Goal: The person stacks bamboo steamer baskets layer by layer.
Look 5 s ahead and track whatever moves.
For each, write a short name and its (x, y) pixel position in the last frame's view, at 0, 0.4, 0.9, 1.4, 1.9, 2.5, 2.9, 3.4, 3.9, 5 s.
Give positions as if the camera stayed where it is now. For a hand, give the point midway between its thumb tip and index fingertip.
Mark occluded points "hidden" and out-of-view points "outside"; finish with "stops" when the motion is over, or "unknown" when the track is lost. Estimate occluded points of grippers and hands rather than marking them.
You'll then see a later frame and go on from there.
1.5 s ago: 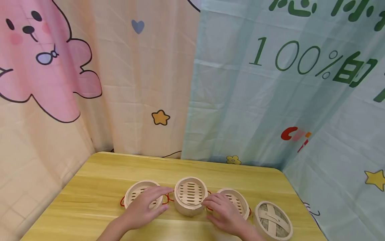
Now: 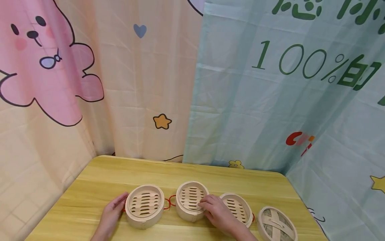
bamboo steamer basket with red handles: (192, 200) (192, 200) (192, 200) (192, 199) (190, 193) (167, 183) (153, 188) (147, 195) stops
right hand: (200, 211) (199, 213) (199, 213) (198, 212) (197, 205) (175, 196) (162, 200) (156, 206) stops

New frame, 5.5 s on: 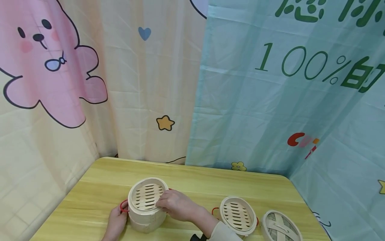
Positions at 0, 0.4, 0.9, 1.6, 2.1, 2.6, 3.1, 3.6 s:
left hand: (127, 204) (128, 204) (128, 205) (127, 204) (127, 205) (125, 197) (126, 198) (122, 198)
right hand: (158, 210) (157, 209) (155, 211) (152, 212) stops

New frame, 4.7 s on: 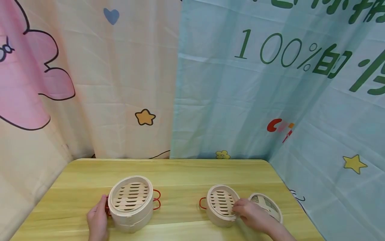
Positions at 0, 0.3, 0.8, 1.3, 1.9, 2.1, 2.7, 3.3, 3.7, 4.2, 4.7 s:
bamboo steamer basket with red handles: (223, 205) (223, 206) (223, 205) (217, 194) (190, 179) (180, 177) (149, 181) (135, 186) (132, 187) stops
right hand: (235, 214) (233, 218) (230, 218) (223, 208) (199, 194) (190, 191) (163, 187) (149, 191) (147, 193) stops

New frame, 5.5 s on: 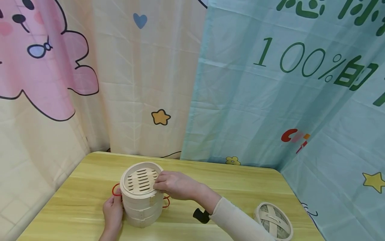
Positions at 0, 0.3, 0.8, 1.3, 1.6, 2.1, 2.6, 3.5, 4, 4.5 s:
right hand: (154, 192) (154, 193) (149, 197) (148, 198) (148, 198) (159, 192) (200, 193) (257, 214) (269, 222) (273, 222)

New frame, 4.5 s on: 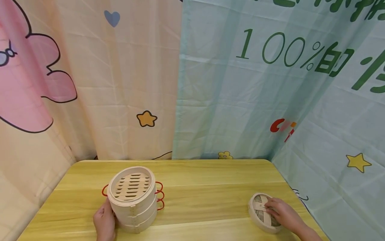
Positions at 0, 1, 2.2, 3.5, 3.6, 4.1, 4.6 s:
woven bamboo steamer lid: (266, 212) (257, 211) (183, 168) (129, 181) (128, 182) (125, 183) (125, 184)
right hand: (265, 212) (257, 207) (184, 162) (128, 172) (127, 173) (124, 176) (123, 176)

